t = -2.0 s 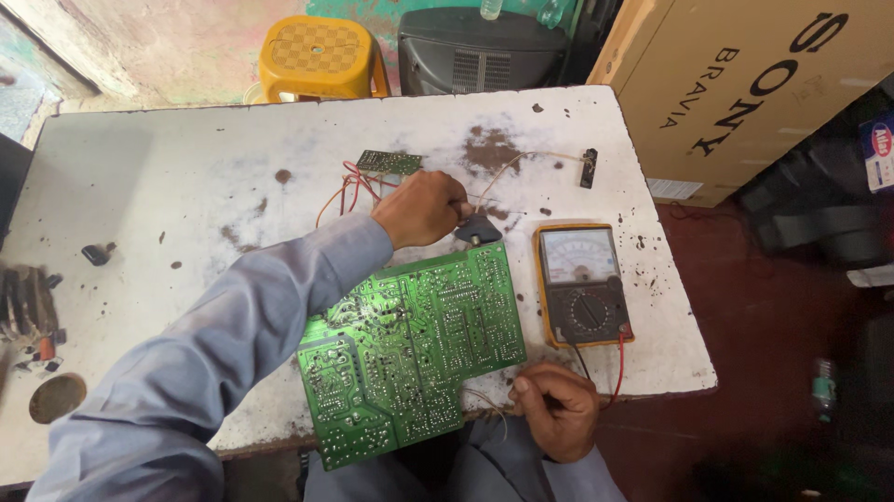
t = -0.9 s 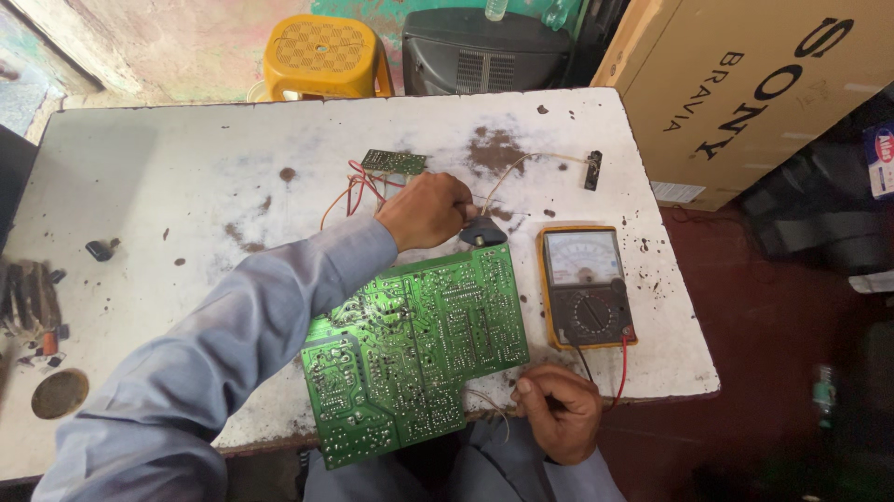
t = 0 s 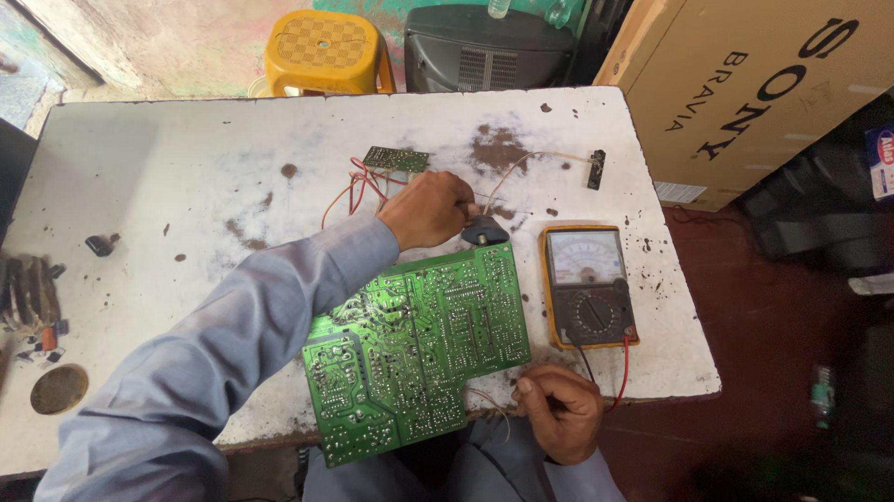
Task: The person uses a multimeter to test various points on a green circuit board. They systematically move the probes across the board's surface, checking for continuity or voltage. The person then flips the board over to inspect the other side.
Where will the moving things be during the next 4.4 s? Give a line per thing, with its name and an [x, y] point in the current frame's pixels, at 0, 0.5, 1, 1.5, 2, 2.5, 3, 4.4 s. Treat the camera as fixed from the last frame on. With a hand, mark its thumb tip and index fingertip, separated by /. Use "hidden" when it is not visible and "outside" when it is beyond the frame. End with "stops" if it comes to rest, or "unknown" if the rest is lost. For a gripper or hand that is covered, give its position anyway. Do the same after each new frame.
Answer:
large green and tan circuit board: [416, 347] [416, 347] [416, 347] [416, 347] [416, 347] [411, 345] [336, 370] [414, 362]
black rubber anode cap on red wire: [485, 230] [484, 230] [484, 229] [328, 121] [101, 242] stops
left hand: [474, 211]/[469, 212] [475, 210]/[468, 212] [474, 209]/[468, 212] [302, 115]/[312, 92] [221, 238]/[208, 228] [295, 363]/[321, 331] [223, 431]/[218, 366] [515, 439]/[509, 376]
right hand: [524, 378]/[522, 395] [524, 378]/[522, 395] [525, 378]/[522, 394] [522, 374]/[521, 391] [527, 370]/[520, 383] [496, 366]/[518, 323] [429, 403]/[432, 356] [539, 351]/[520, 358]

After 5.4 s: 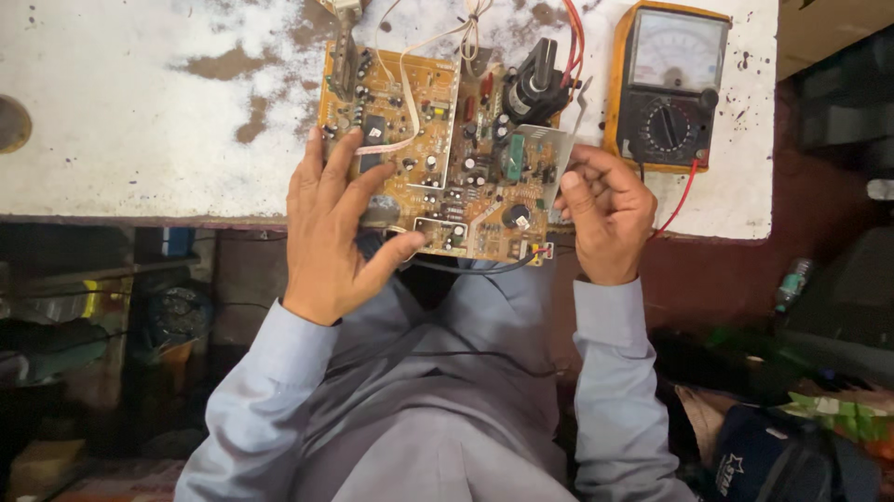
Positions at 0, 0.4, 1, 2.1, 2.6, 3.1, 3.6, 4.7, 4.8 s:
large green and tan circuit board: [441, 151] [439, 152] [445, 145] [451, 159] [435, 179] [435, 179] [435, 179] [439, 168] [439, 170]
orange toothbrush: hidden hidden hidden hidden [384, 385] [542, 350] [627, 376] [524, 290] [521, 280]
black power cord: [468, 271] [468, 271] [468, 271] [468, 271] [468, 271] [470, 288] [518, 331] [495, 307] [495, 307]
left hand: [423, 239]/[385, 168] [422, 254]/[385, 164] [283, 274]/[297, 269] [318, 212]/[304, 208] [353, 373]/[355, 364] [450, 300]/[443, 272] [498, 345]/[514, 325] [500, 269]/[481, 218] [501, 271]/[482, 219]
right hand: [568, 177]/[572, 153] [571, 175]/[580, 153] [579, 160]/[581, 148] [607, 188]/[610, 174] [410, 407]/[411, 365] [541, 371]/[538, 341] [586, 393]/[618, 354] [523, 327]/[526, 304] [521, 325]/[524, 303]

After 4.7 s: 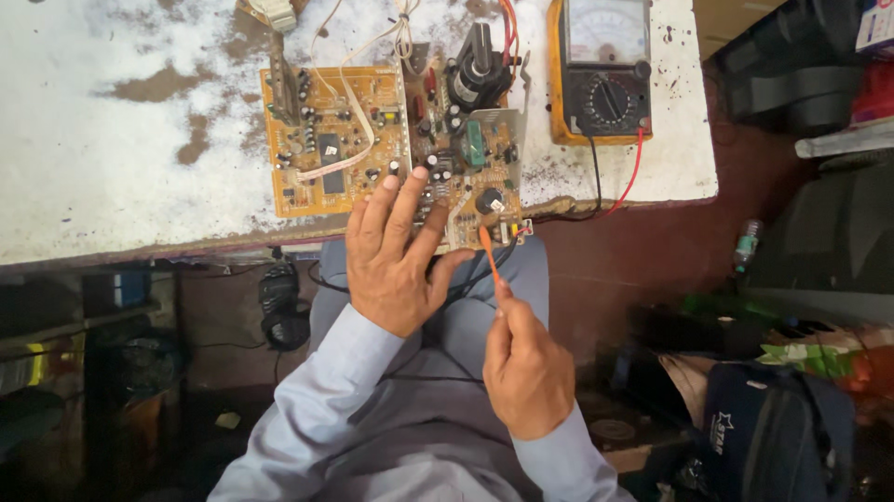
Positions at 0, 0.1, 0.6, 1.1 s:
orange toothbrush: [494, 268] [491, 258] [485, 251] [485, 259]

